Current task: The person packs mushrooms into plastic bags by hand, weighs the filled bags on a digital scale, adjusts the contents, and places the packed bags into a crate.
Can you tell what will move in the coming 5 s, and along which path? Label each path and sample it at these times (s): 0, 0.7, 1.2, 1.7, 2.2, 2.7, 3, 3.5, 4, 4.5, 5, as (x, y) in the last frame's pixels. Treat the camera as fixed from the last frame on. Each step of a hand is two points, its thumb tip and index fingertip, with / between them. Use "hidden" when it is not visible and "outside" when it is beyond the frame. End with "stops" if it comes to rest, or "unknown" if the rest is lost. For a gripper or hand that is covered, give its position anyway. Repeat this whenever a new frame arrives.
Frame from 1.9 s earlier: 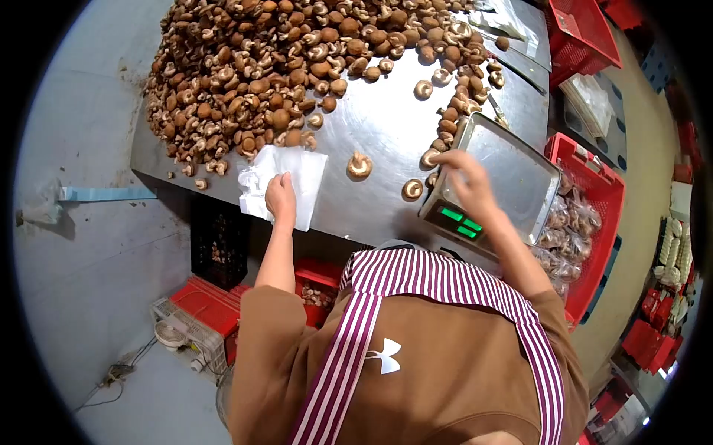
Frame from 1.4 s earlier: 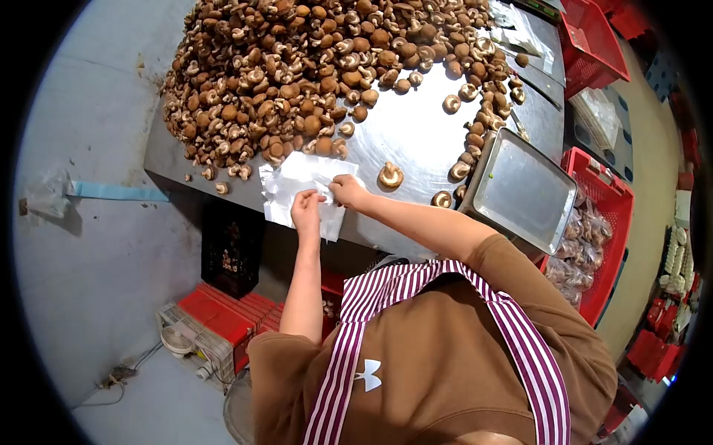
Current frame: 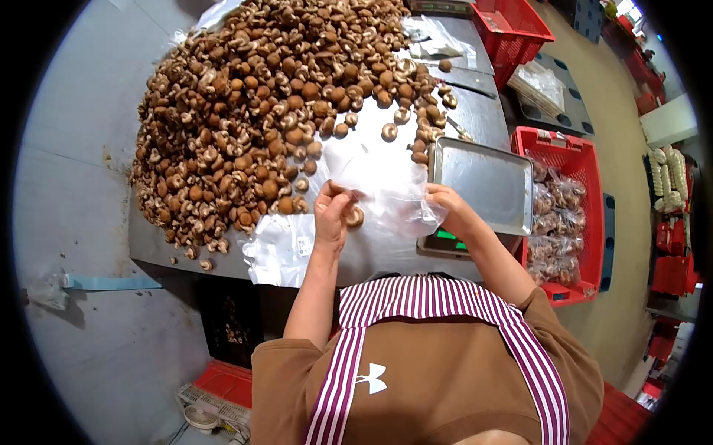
clear plastic bag: (382, 191) (390, 191) (368, 189) (415, 184) (425, 199) (425, 196) (412, 184) (401, 175) (401, 180) (411, 173) (401, 180)
left hand: (349, 194)/(347, 190) (372, 191)/(370, 196) (384, 197)/(384, 193) (414, 213)/(411, 190) (431, 208)/(430, 196) (405, 193)/(404, 194) (400, 187)/(398, 189) (384, 189)/(383, 190) (393, 197)/(389, 187) (339, 205)/(337, 210) (221, 182)/(209, 192)
right hand: (426, 197)/(409, 193) (424, 180)/(417, 170) (388, 192)/(387, 188) (431, 190)/(436, 190) (441, 193)/(438, 195) (447, 184)/(441, 180) (553, 313)/(531, 325) (411, 176)/(414, 172) (396, 189)/(401, 193) (453, 144)/(449, 154) (420, 154)/(420, 162)

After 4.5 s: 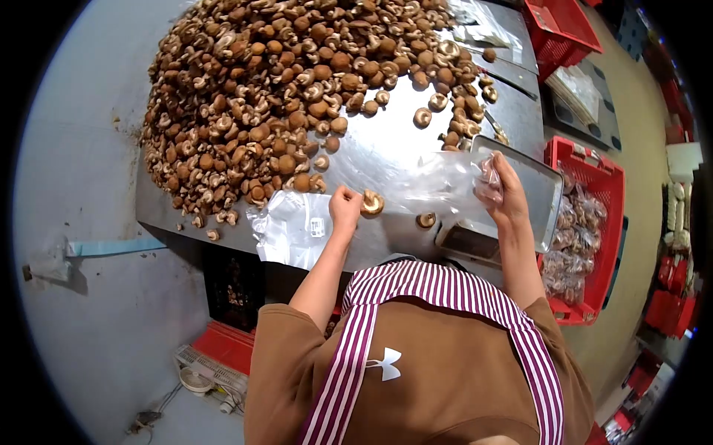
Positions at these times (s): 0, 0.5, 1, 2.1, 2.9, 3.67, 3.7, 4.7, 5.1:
clear plastic bag: (448, 184) (437, 186) (409, 177) (398, 183) (398, 179) (408, 185) (408, 185) (397, 202) (394, 201)
left hand: (360, 191)/(357, 197) (234, 153)/(221, 161) (334, 129)/(315, 118) (279, 130)/(256, 123) (235, 159)/(228, 163) (231, 159)/(233, 162) (233, 156)/(236, 158) (185, 274)/(192, 263) (215, 193)/(215, 192)
right hand: (497, 157)/(491, 167) (458, 156)/(456, 165) (424, 142)/(426, 149) (403, 158)/(405, 165) (404, 153)/(407, 160) (416, 163)/(419, 170) (415, 163)/(418, 171) (404, 177)/(407, 184) (403, 181)/(405, 187)

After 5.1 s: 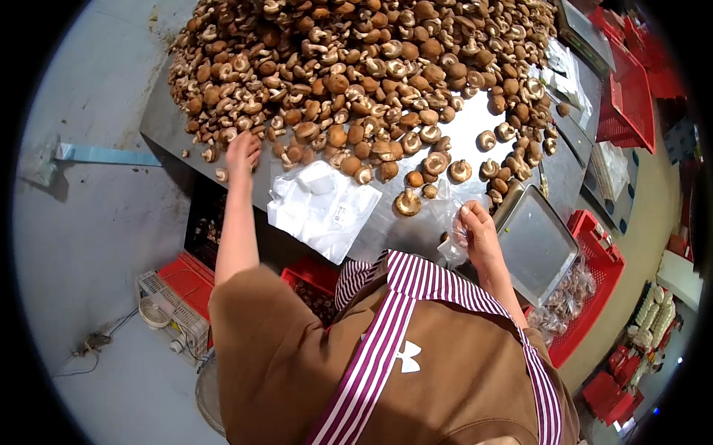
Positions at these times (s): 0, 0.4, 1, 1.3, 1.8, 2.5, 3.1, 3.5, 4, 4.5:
clear plastic bag: (448, 224) (445, 220) (458, 227) (458, 225) (458, 225) (461, 231) (464, 232) (466, 232) (465, 239) (460, 243)
left hand: (245, 135)/(243, 132) (366, 113)/(341, 97) (388, 140)/(384, 124) (337, 79)/(314, 72) (404, 114)/(393, 87) (413, 146)/(411, 139) (399, 137)/(406, 141) (420, 134)/(419, 119) (365, 144)/(365, 138) (173, 214)/(178, 219)
right hand: (464, 208)/(463, 214) (465, 200)/(464, 207) (473, 207)/(472, 214) (469, 207)/(467, 214) (466, 207)/(464, 213) (469, 219)/(467, 225) (468, 219)/(466, 227) (469, 220)/(466, 228) (469, 226)/(466, 234) (458, 230)/(456, 236)

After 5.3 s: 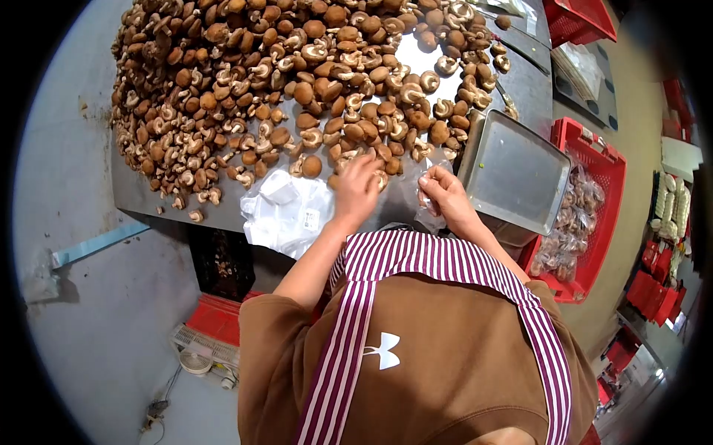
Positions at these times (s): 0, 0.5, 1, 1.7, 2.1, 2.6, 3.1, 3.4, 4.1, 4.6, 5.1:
small brown mushroom: hidden (284, 147) (286, 180) hidden hidden hidden hidden hidden hidden hidden hidden
left hand: (371, 175)/(374, 160) (290, 155)/(289, 152) (274, 166)/(283, 162) (217, 187)/(211, 184) (339, 60)/(310, 50) (331, 104)/(326, 87) (277, 90)/(252, 82) (302, 91)/(300, 83) (246, 113)/(251, 111) (176, 226)/(183, 223) (292, 86)/(261, 83)

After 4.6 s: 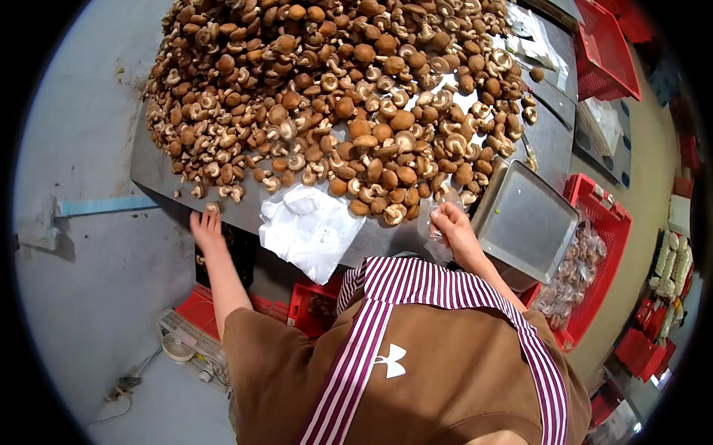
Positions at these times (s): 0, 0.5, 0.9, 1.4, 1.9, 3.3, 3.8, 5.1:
clear plastic bag: (439, 227) (440, 223) (438, 224) (444, 220) (440, 219) (441, 222) (441, 214) (439, 212)
left hand: (193, 213)/(199, 212) (335, 105)/(306, 95) (388, 147)/(380, 120) (294, 68)/(274, 66) (399, 131)/(397, 107) (356, 115)/(358, 109) (303, 73)/(296, 64) (287, 72)/(295, 74)
right hand: (434, 212)/(434, 218) (441, 206)/(441, 214) (437, 208)/(438, 214) (442, 200)/(443, 207) (440, 201)/(441, 207) (440, 207)/(441, 213) (443, 199)/(443, 205) (435, 194)/(435, 199)

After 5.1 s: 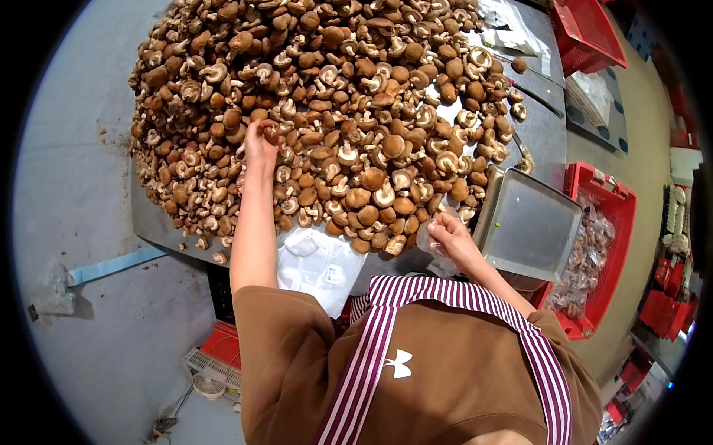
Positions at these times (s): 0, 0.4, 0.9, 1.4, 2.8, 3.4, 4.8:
clear plastic bag: (437, 241) (443, 242) (444, 251) (462, 278) (464, 288) (459, 295) (443, 304)
brown mushroom with short stem: hidden (288, 112) (341, 173) (415, 273) (426, 295) (428, 297) (411, 307)
left hand: (261, 119)/(270, 119) (299, 126)/(294, 108) (332, 169)/(337, 162) (416, 275)/(417, 262) (430, 301)/(430, 291) (430, 303)/(431, 293) (403, 311)/(406, 300)
right hand: (430, 224)/(431, 228) (439, 224)/(441, 229) (439, 244)/(438, 227) (439, 280)/(438, 269) (442, 302)/(444, 294) (446, 300)/(447, 296) (434, 306)/(435, 303)

